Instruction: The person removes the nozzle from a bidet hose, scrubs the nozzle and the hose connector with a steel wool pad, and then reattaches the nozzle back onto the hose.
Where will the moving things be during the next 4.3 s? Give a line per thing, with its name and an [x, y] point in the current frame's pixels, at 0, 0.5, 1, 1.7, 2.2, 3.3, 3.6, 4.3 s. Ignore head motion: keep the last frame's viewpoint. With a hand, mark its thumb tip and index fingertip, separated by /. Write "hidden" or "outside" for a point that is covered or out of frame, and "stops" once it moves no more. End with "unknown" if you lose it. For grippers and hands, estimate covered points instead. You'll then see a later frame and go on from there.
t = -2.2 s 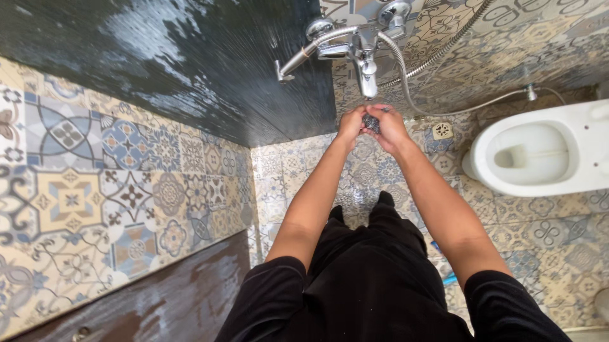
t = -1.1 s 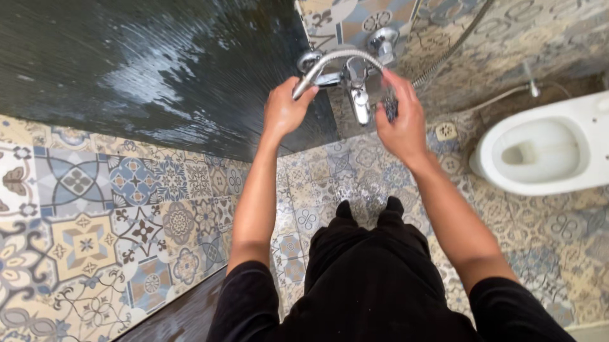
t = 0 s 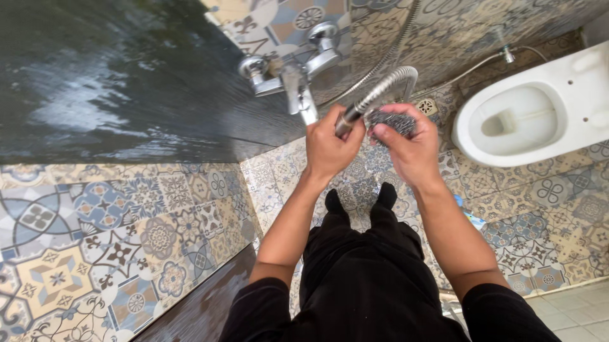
steel wool pad: [394, 124] [435, 143] [439, 155] [436, 132] [398, 159] [379, 155] [381, 161] [395, 159]
metal bidet sprayer with hose: [345, 123] [395, 129] [403, 132] [396, 132] [384, 148] [374, 155] stops
left hand: [363, 119]/[356, 119] [412, 135]/[399, 131] [417, 134]/[409, 130] [412, 141]/[407, 138] [390, 152]/[384, 143] [374, 159]/[371, 154] [374, 164]/[376, 153] [375, 167]/[375, 158]
right hand: [380, 128]/[383, 111] [408, 139]/[417, 128] [422, 137]/[430, 129] [413, 136]/[422, 120] [388, 153]/[395, 150] [375, 160]/[376, 146] [375, 162]/[375, 152] [394, 152]/[392, 148]

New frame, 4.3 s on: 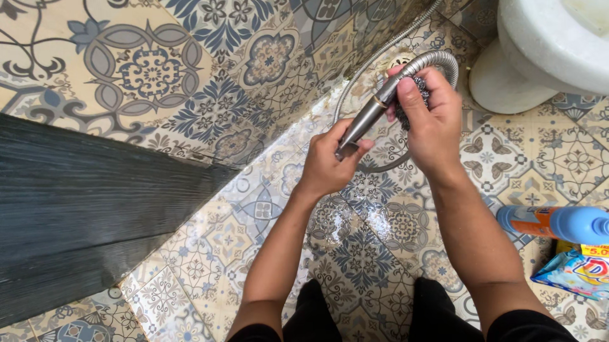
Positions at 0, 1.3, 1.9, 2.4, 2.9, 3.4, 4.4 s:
steel wool pad: [414, 100] [414, 147] [394, 135] [398, 127] [398, 125] [395, 124] [406, 153]
metal bidet sprayer with hose: [363, 123] [362, 154] [355, 147] [357, 151] [360, 148] [361, 142] [359, 155]
left hand: [375, 146]/[366, 126] [373, 181]/[378, 148] [375, 148]/[374, 140] [379, 151]/[378, 142] [373, 148]/[365, 147] [371, 144]/[361, 142] [371, 156]/[368, 145]
right hand: [402, 83]/[392, 77] [385, 150]/[405, 140] [372, 143]/[379, 131] [378, 141]/[388, 135] [381, 134]/[387, 136] [381, 132]/[384, 128] [380, 146]/[384, 136]

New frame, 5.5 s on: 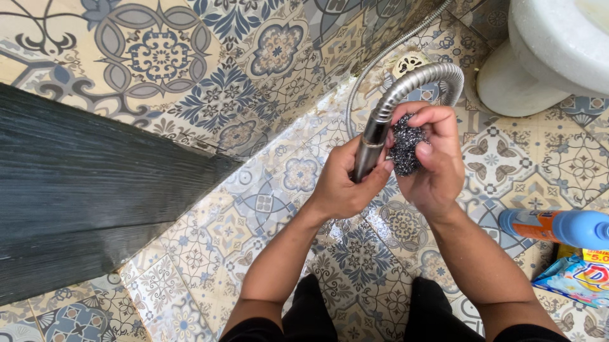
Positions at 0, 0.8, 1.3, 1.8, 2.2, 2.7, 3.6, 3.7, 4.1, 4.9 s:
steel wool pad: [406, 144] [410, 160] [426, 158] [406, 152] [411, 149] [404, 154] [417, 148] [418, 153] [411, 167] [413, 175]
metal bidet sprayer with hose: [367, 157] [372, 169] [365, 156] [364, 146] [353, 141] [360, 156] [364, 161] [362, 164] [366, 168] [373, 172]
left hand: [390, 164]/[390, 150] [388, 184]/[384, 178] [378, 175]/[365, 174] [392, 170]/[388, 150] [378, 151]/[367, 140] [378, 167]/[367, 159] [375, 174]/[367, 168] [377, 177]/[368, 171] [375, 182]/[368, 175] [369, 180]/[372, 169]
right hand: [425, 147]/[419, 125] [393, 164]/[381, 137] [396, 144]/[410, 141] [382, 161]/[399, 141] [391, 151]/[389, 139] [377, 161]/[390, 146] [389, 165]/[389, 156] [389, 168]/[389, 160] [390, 170]/[389, 150] [393, 168]/[388, 156]

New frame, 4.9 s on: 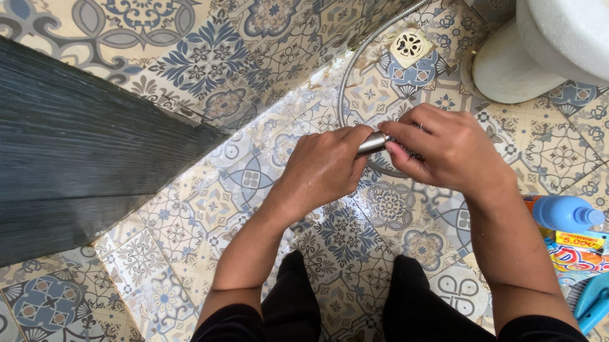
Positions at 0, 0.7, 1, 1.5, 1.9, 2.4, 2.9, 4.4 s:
steel wool pad: [411, 150] [415, 149] [416, 151] [417, 151] [420, 150] [404, 161] hidden hidden
metal bidet sprayer with hose: [368, 145] [367, 147] [363, 142] [363, 145] [367, 145] [373, 151] [374, 152] [338, 137]
left hand: [364, 154]/[367, 142] [362, 155]/[369, 149] [360, 152]/[366, 145] [359, 154]/[368, 146] [363, 154]/[368, 148] [359, 157]/[365, 143] [351, 153]/[359, 147] [370, 133]/[355, 144]
right hand: [391, 142]/[386, 128] [393, 151]/[403, 132] [390, 155]/[400, 142] [389, 154]/[399, 143] [391, 150]/[399, 143] [391, 157]/[390, 135] [391, 154]/[396, 142] [381, 162]/[386, 155]

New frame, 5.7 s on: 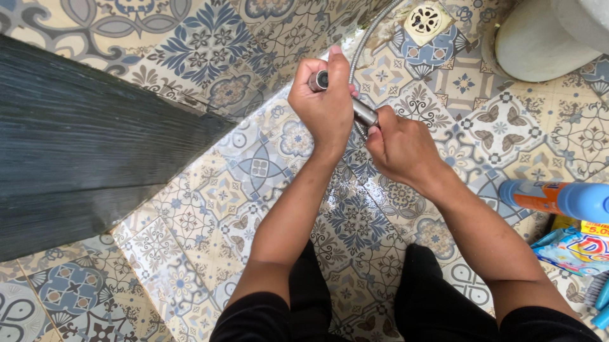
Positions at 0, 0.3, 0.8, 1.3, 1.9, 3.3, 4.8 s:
steel wool pad: hidden [393, 133] [396, 138] [398, 143] [394, 149] hidden [394, 157]
metal bidet sprayer with hose: [354, 105] [357, 99] [341, 109] [338, 112] [333, 99] [343, 95] [321, 119]
left hand: [336, 49]/[335, 78] [341, 47]/[337, 69] [299, 67]/[313, 98] [295, 72]/[312, 102] [298, 80]/[322, 90] [322, 48]/[333, 61] [331, 90]/[341, 129]
right hand: [372, 128]/[381, 122] [380, 123]/[394, 111] [373, 116]/[379, 116] [371, 127]/[378, 126] [370, 136]/[377, 134] [383, 125]/[394, 126] [378, 135]/[381, 125]

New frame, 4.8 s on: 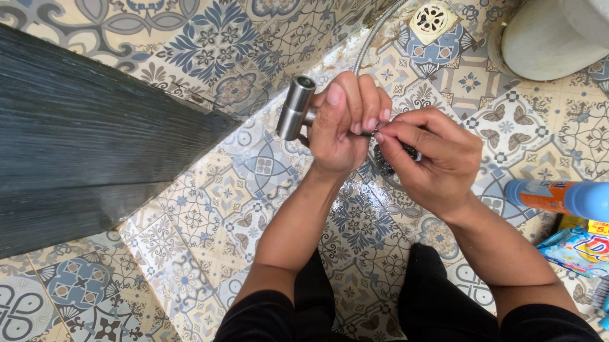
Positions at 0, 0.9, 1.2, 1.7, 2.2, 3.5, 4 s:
steel wool pad: [398, 157] [422, 138] [417, 144] [407, 153] [410, 142] hidden [384, 132]
metal bidet sprayer with hose: [324, 119] [345, 104] [351, 110] [335, 119] [333, 125] [324, 134] [315, 119]
left hand: [333, 90]/[343, 129] [356, 69]/[374, 83] [329, 70]/[348, 94] [281, 82]/[321, 126] [302, 111]/[335, 144] [298, 119]/[339, 143] [280, 92]/[318, 125]
right hand: [382, 135]/[384, 125] [401, 122]/[408, 121] [390, 132]/[392, 135] [386, 129]/[389, 117] [389, 130]/[393, 112] [369, 133]/[369, 123] [370, 119]/[379, 106]

